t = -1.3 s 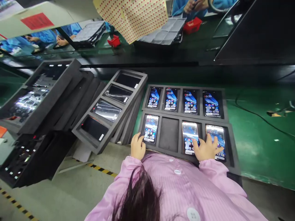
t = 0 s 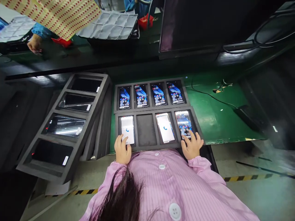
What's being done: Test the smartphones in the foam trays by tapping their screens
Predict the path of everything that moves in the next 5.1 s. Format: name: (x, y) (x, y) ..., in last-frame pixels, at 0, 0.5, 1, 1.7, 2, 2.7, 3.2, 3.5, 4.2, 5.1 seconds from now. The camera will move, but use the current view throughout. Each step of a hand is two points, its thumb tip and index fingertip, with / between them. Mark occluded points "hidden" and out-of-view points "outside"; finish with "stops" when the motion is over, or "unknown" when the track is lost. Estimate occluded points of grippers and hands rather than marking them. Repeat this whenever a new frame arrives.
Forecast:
left hand: (127, 145)/(128, 138) (125, 143)/(125, 136) (121, 141)/(119, 134) (121, 115)/(118, 109) (122, 111)/(120, 106) (122, 116)/(117, 110) (119, 127)/(115, 122) (119, 133)/(115, 129) (123, 116)/(120, 110) (129, 110)/(128, 105)
right hand: (183, 141)/(182, 137) (184, 139)/(184, 134) (185, 139)/(182, 136) (137, 109)/(137, 104) (150, 105)/(150, 104) (160, 104)/(158, 103) (176, 104)/(174, 100) (191, 113)/(190, 109) (181, 104)/(178, 100) (160, 104)/(156, 101)

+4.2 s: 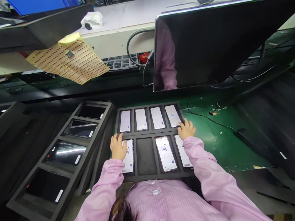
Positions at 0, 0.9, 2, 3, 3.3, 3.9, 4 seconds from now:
left hand: (124, 141)/(122, 134) (130, 134)/(129, 128) (121, 152)/(122, 146) (123, 171)/(117, 163) (122, 177)/(116, 168) (128, 178)/(129, 169) (129, 177)/(131, 169)
right hand: (180, 128)/(177, 123) (160, 127)/(156, 124) (180, 124)/(177, 121) (199, 161)/(194, 156) (198, 164)/(193, 160) (184, 169)/(180, 164) (186, 169)/(182, 164)

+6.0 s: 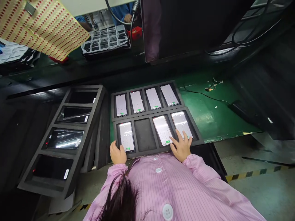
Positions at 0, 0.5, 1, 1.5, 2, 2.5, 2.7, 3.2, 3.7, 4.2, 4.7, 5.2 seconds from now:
right hand: (171, 143)/(169, 138) (172, 142)/(170, 139) (166, 144)/(162, 139) (167, 144)/(164, 143) (169, 144)/(166, 142) (185, 139)/(181, 136) (190, 137)/(187, 134) (192, 136)/(189, 133) (190, 135)/(187, 131) (193, 136)/(188, 133) (189, 139)/(186, 135) (187, 137)/(184, 133)

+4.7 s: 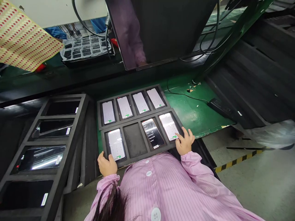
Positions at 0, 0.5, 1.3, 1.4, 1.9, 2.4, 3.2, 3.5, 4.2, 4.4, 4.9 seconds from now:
right hand: (177, 139)/(174, 135) (175, 138)/(172, 134) (173, 140)/(170, 137) (176, 139)/(174, 136) (175, 140)/(173, 137) (178, 136)/(175, 131) (182, 134)/(177, 131) (179, 138)/(174, 138) (177, 139)/(172, 136) (180, 138)/(176, 135) (176, 140)/(171, 137)

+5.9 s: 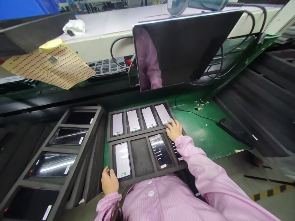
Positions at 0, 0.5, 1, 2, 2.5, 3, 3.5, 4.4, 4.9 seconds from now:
right hand: (168, 129)/(165, 125) (170, 121)/(167, 119) (170, 121)/(167, 119) (167, 124)/(162, 121) (166, 124)/(162, 122) (150, 128)/(147, 126) (151, 128)/(147, 126) (155, 124)/(153, 124) (154, 126)/(152, 124)

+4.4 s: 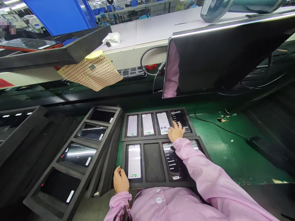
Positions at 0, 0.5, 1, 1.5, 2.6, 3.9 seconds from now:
right hand: (170, 131)/(168, 129) (169, 132)/(166, 130) (168, 133)/(164, 130) (149, 137)/(146, 132) (150, 134)/(148, 131) (148, 135)/(146, 133)

